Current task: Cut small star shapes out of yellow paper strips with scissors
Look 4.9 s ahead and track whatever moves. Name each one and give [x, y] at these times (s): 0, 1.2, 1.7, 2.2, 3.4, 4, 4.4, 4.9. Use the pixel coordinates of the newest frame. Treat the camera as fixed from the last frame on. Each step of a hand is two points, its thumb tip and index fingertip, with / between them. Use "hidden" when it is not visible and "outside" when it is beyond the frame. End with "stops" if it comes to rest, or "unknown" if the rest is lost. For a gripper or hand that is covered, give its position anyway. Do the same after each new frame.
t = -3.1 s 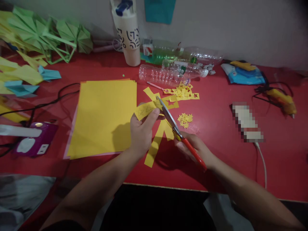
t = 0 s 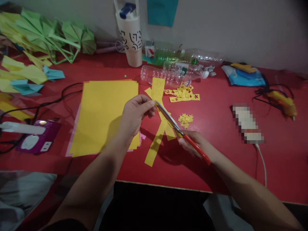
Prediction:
yellow paper strip with star cutouts: [157, 95] [154, 100] [154, 99] [154, 99] [157, 96] [160, 97] [161, 99] [162, 99]
left hand: [154, 102]/[151, 105] [159, 108]/[156, 105] [159, 107]/[155, 105] [158, 107]/[155, 104] [154, 103]/[148, 101] [155, 104]/[150, 102] [157, 107]/[152, 105] [156, 107]/[151, 104]

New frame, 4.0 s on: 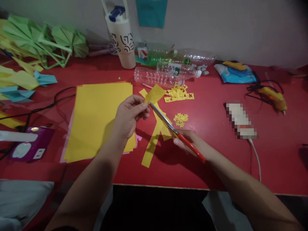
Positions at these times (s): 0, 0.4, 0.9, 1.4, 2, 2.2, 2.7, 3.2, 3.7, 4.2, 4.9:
yellow paper strip with star cutouts: [152, 98] [154, 101] [154, 101] [157, 99] [157, 102] [157, 102] [157, 102] [158, 102] [157, 102] [156, 103] [154, 98]
left hand: [148, 106]/[142, 104] [150, 108]/[145, 107] [149, 109]/[143, 106] [149, 107]/[145, 107] [148, 106]/[145, 108] [147, 106]/[145, 107] [147, 106]/[144, 107] [148, 106]/[144, 107] [147, 106]/[144, 107] [147, 106]/[144, 108] [147, 108]/[147, 112]
right hand: [168, 142]/[182, 143] [171, 142]/[183, 144] [170, 141]/[183, 144] [170, 140]/[182, 144] [170, 141]/[183, 144] [169, 141]/[184, 144] [170, 140]/[185, 144] [171, 141]/[184, 145] [171, 141]/[181, 146] [170, 140]/[181, 145] [174, 143]/[183, 146]

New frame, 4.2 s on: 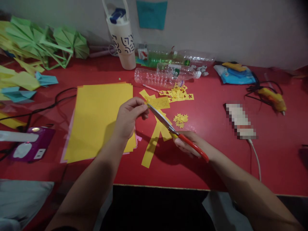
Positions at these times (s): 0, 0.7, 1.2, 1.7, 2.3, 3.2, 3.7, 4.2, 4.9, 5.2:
red-handled scissors: [177, 133] [177, 133] [178, 135] [177, 135] [175, 135] [175, 135] [176, 131] [203, 109] [220, 102] [213, 104]
yellow paper strip with star cutouts: [156, 103] [154, 99] [155, 101] [154, 100] [154, 99] [153, 99] [157, 100] [187, 121] [194, 116] [190, 121]
left hand: [147, 107]/[144, 109] [148, 109]/[147, 113] [146, 111]/[145, 113] [147, 110]/[145, 113] [148, 109]/[147, 114] [149, 109]/[147, 114] [151, 110]/[147, 114] [179, 128]/[175, 133] [173, 123]/[175, 123] [181, 112]/[179, 118]
right hand: [170, 141]/[181, 145] [174, 143]/[183, 146] [173, 144]/[183, 148] [173, 142]/[181, 148] [169, 144]/[179, 148] [167, 145]/[179, 148] [169, 139]/[180, 144] [186, 119]/[199, 131] [199, 111]/[208, 121] [195, 116]/[205, 125]

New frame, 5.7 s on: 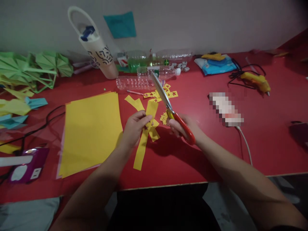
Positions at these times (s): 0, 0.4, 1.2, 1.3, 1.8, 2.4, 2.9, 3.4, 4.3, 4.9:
red-handled scissors: [172, 112] [164, 126] [162, 128] [161, 128] [161, 128] [161, 128] [162, 129] stops
yellow paper strip with star cutouts: [151, 114] [130, 109] [133, 108] [133, 108] [133, 109] [132, 109] [132, 109] [132, 109] [131, 111] [132, 115]
left hand: [154, 116]/[150, 121] [134, 107]/[131, 110] [136, 107]/[133, 111] [136, 107]/[134, 111] [135, 107]/[133, 111] [136, 107]/[133, 111] [135, 107]/[133, 111] [131, 107]/[131, 112] [130, 109]/[131, 115] [129, 111]/[130, 116]
right hand: [162, 120]/[172, 126] [155, 137]/[170, 135] [153, 138]/[168, 140] [153, 138]/[168, 140] [153, 138]/[168, 140] [152, 137]/[166, 141] [153, 137]/[166, 141] [153, 138]/[168, 140] [153, 139]/[169, 141] [153, 141]/[170, 141]

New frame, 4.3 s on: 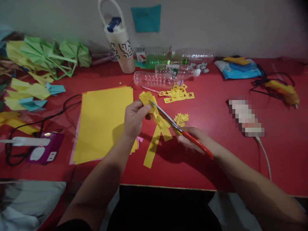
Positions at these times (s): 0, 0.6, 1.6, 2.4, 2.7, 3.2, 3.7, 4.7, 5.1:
yellow paper strip with star cutouts: [151, 107] [151, 111] [158, 109] [159, 109] [158, 109] [157, 109] [158, 108] [148, 104] [148, 103]
left hand: [150, 105]/[150, 111] [149, 107]/[149, 111] [154, 103]/[151, 111] [155, 103]/[154, 112] [154, 104]/[154, 112] [153, 103]/[152, 111] [155, 104]/[153, 110] [150, 99]/[145, 102] [152, 104]/[147, 104]
right hand: [173, 139]/[186, 143] [172, 140]/[187, 143] [170, 139]/[179, 146] [168, 138]/[180, 145] [169, 138]/[179, 145] [169, 137]/[181, 144] [171, 135]/[180, 144] [170, 137]/[184, 143] [171, 136]/[185, 141]

